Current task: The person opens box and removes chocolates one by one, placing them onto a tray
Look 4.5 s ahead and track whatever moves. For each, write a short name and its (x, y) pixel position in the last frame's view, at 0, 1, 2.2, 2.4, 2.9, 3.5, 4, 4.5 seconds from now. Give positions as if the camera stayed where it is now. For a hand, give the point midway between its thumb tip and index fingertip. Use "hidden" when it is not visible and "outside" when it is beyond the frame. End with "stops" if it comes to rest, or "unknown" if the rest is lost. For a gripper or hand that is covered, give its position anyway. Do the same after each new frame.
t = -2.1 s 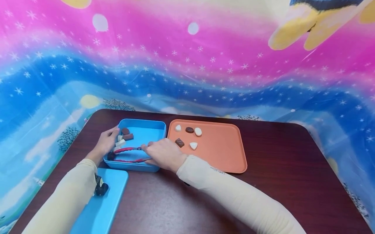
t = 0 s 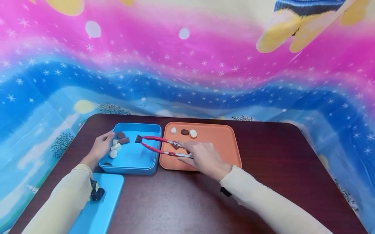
red-tipped metal tongs: (167, 147) (203, 145) (228, 144) (229, 144) (230, 145) (229, 144) (225, 142) (211, 143)
dark triangular chocolate: (138, 139) (176, 133) (204, 132) (205, 133) (206, 137) stops
right hand: (178, 152) (214, 151) (239, 149) (239, 150) (241, 150) (240, 149) (233, 146) (221, 148)

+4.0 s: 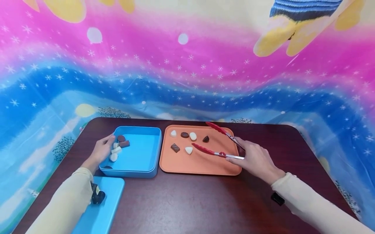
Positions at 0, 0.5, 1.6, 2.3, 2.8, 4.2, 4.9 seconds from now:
red-tipped metal tongs: (224, 144) (211, 145) (167, 150) (147, 155) (138, 158) (138, 159) (161, 156)
dark round chocolate: (108, 167) (108, 167) (108, 167) (108, 167) (108, 167) (113, 160) (134, 149)
right hand: (232, 148) (221, 150) (175, 156) (153, 156) (143, 159) (146, 162) (170, 160)

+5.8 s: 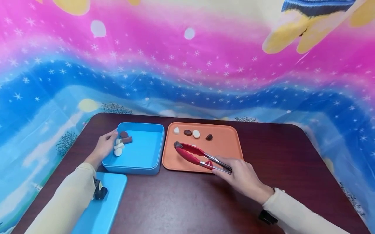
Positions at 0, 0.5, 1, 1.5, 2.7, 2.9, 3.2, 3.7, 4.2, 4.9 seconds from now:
red-tipped metal tongs: (204, 159) (217, 162) (226, 164) (230, 165) (232, 158) (230, 157) (222, 159) (204, 155) (182, 152) (159, 151)
dark round chocolate: (178, 145) (191, 148) (202, 148) (206, 149) stops
right hand: (214, 164) (227, 167) (236, 169) (239, 168) (242, 162) (240, 162) (232, 163) (213, 161) (189, 157) (167, 154)

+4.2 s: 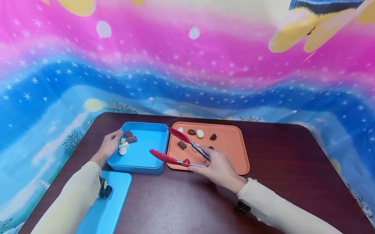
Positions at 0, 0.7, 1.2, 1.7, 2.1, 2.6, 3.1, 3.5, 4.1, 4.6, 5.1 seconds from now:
red-tipped metal tongs: (186, 151) (164, 150) (157, 145) (155, 141) (155, 141) (151, 144) (150, 144) (152, 141) (164, 144) (176, 147) (191, 150)
brown rectangular chocolate: (131, 139) (131, 139) (131, 139) (131, 139) (131, 139) (130, 140) (130, 140) (129, 134) (140, 136) (150, 137) (165, 139)
right hand: (193, 157) (171, 154) (162, 146) (160, 144) (160, 145) (156, 147) (157, 148) (158, 145) (172, 149) (183, 150) (200, 155)

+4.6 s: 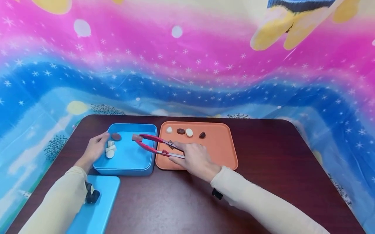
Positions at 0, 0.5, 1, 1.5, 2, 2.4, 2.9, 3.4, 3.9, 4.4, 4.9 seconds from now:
red-tipped metal tongs: (163, 147) (179, 149) (190, 157) (195, 163) (199, 164) (199, 164) (198, 162) (192, 158) (183, 152) (172, 151) (156, 152)
brown rectangular chocolate: (137, 138) (153, 140) (163, 147) (169, 154) (173, 155) stops
right hand: (172, 150) (188, 154) (199, 162) (204, 167) (207, 169) (207, 169) (206, 166) (201, 164) (193, 158) (179, 157) (164, 156)

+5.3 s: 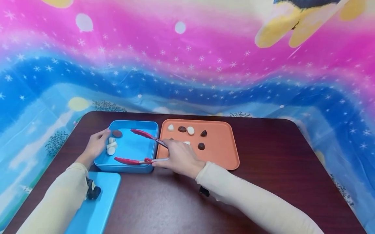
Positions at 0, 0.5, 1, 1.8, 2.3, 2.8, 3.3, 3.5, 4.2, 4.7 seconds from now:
red-tipped metal tongs: (151, 150) (143, 150) (136, 153) (132, 154) (134, 154) (141, 152) (148, 152) (152, 153) (174, 154) (194, 156)
white round chocolate: (111, 150) (111, 150) (111, 150) (110, 151) (111, 151) (116, 147) (122, 146) (126, 145) (147, 143) (166, 143)
right hand: (157, 154) (148, 153) (143, 159) (141, 160) (143, 160) (149, 157) (157, 159) (162, 160) (184, 159) (204, 163)

